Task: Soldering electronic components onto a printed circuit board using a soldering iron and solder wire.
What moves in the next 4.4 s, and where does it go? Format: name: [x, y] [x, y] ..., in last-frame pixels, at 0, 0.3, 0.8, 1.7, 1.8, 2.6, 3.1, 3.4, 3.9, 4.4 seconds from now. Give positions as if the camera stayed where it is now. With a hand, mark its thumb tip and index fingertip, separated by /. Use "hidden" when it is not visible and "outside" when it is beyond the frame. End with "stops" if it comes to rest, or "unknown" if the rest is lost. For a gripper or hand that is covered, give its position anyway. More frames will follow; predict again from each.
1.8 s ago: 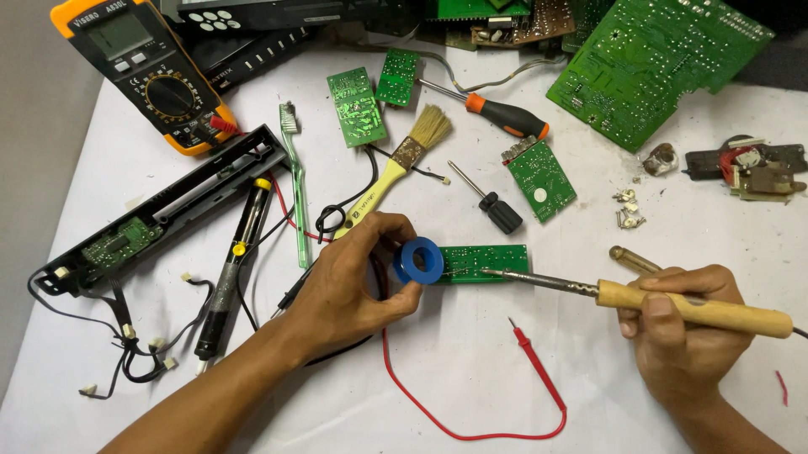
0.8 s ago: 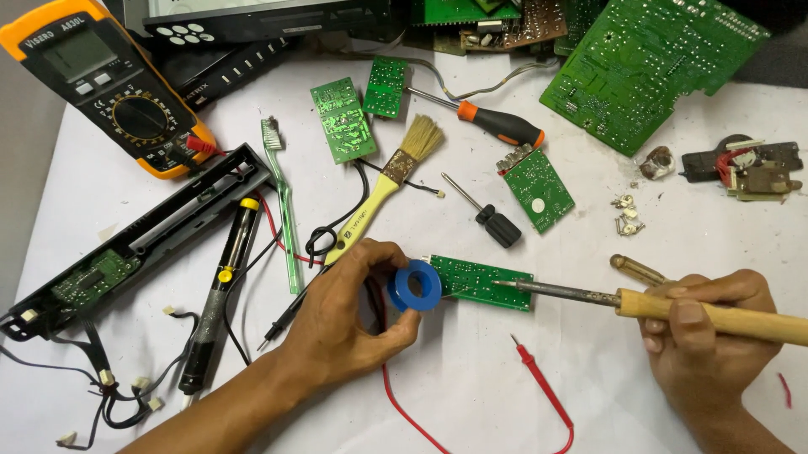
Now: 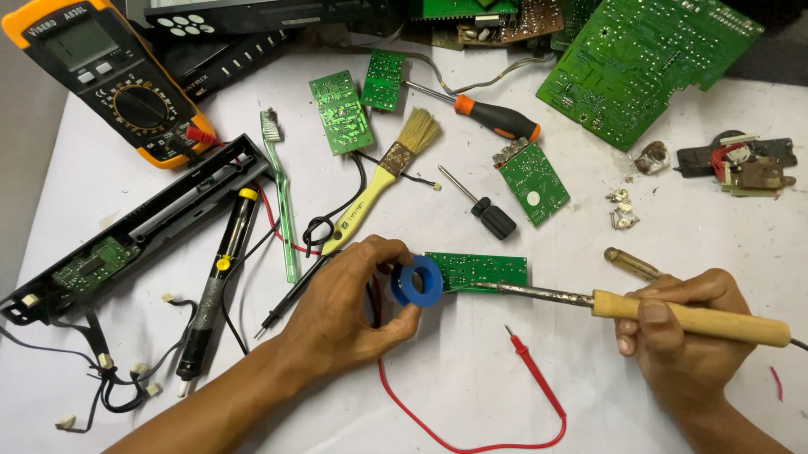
left hand: [415, 302]/[406, 260] [414, 301]/[406, 257] [414, 303]/[405, 258] [415, 303]/[406, 259] [415, 303]/[406, 259] [406, 299]/[393, 253] [407, 299]/[392, 251] [407, 300]/[393, 253] [408, 297]/[393, 250] [419, 294]/[406, 256]

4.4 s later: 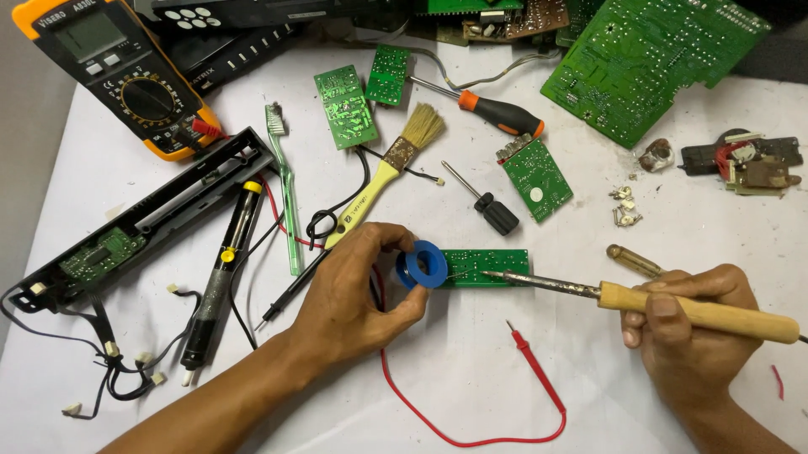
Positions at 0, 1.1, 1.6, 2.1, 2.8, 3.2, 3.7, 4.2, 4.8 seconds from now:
wooden-handled soldering iron: [627, 299] [620, 305] [619, 304] [619, 304] [622, 303] [618, 303] [618, 303] [665, 285] outside
right hand: [658, 290]/[675, 297] [648, 297]/[671, 299] [647, 298]/[672, 301] [648, 298]/[669, 300] [652, 296]/[673, 298] [647, 297]/[670, 300] [647, 297]/[670, 299] [703, 275]/[714, 286] outside

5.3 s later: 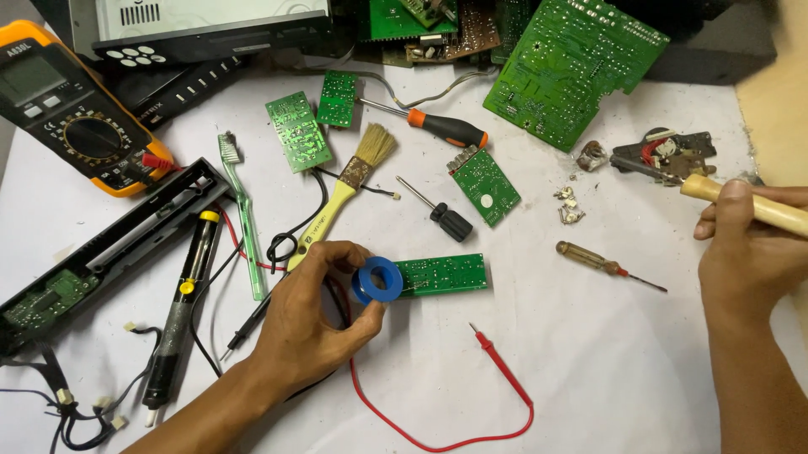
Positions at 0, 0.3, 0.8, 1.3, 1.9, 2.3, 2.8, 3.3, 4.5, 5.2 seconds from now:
wooden-handled soldering iron: [707, 190] [705, 190] [738, 195] [590, 282] [573, 286] [572, 288] [588, 286] [608, 279] [588, 285] [602, 279]
right hand: [739, 177]/[745, 194] [735, 178]/[740, 193] [783, 193]/[745, 222] [618, 268]/[627, 268] [596, 273]/[609, 278] [596, 274]/[607, 279] [616, 268]/[629, 279] [637, 263]/[648, 275] [610, 270]/[622, 277] [630, 265]/[639, 274]

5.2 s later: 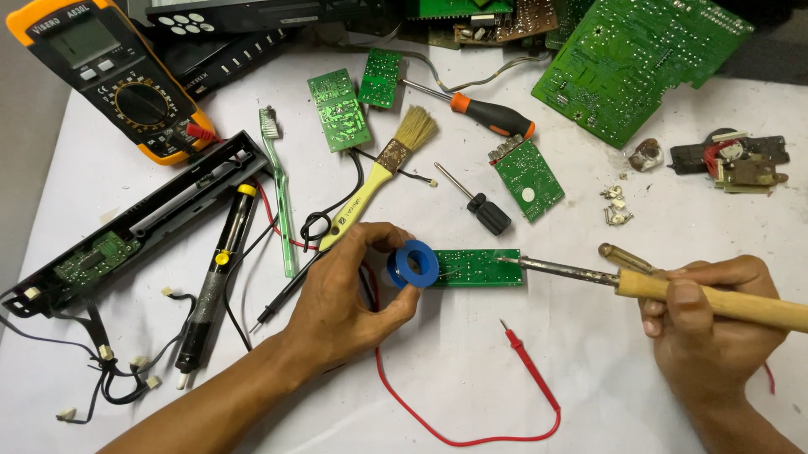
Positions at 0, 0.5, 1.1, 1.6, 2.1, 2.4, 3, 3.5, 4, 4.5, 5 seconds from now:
wooden-handled soldering iron: [648, 288] [641, 270] [630, 256] [609, 280] [582, 285] [581, 284] [575, 285] [575, 284] [584, 281] [576, 279] [566, 277]
blue solder wire spool: [413, 265] [390, 260] [400, 268] [392, 252] [384, 252] [386, 254] [387, 255] [387, 254] [383, 251] [376, 248] [368, 248]
left hand: [413, 288]/[398, 245] [391, 285]/[375, 241] [398, 291]/[384, 251] [395, 274]/[373, 238] [389, 274]/[364, 233] [390, 277]/[365, 237] [389, 277]/[366, 239] [389, 277]/[366, 239] [386, 273]/[363, 233] [378, 269]/[355, 231] [372, 264]/[349, 229]
right hand: [681, 275]/[690, 286] [686, 269]/[681, 268] [676, 243]/[668, 256] [646, 271]/[653, 277] [608, 280]/[622, 281] [606, 279]/[621, 282] [600, 281]/[612, 282] [598, 281]/[610, 283] [612, 276]/[625, 279] [604, 275]/[616, 277] [591, 271]/[600, 274]

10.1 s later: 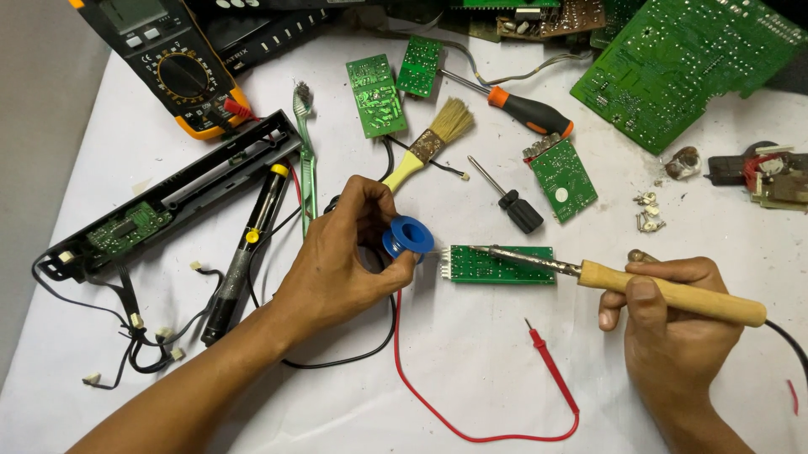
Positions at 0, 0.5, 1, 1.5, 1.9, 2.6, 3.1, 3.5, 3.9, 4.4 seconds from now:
right hand: [637, 272]/[644, 277] [635, 271]/[643, 275] [640, 276]/[635, 276] [639, 275]/[638, 278] [635, 276]/[634, 278] [635, 276]/[631, 278] [635, 274]/[633, 278] [660, 269]/[652, 272] [653, 271]/[648, 273] [637, 271]/[632, 275]

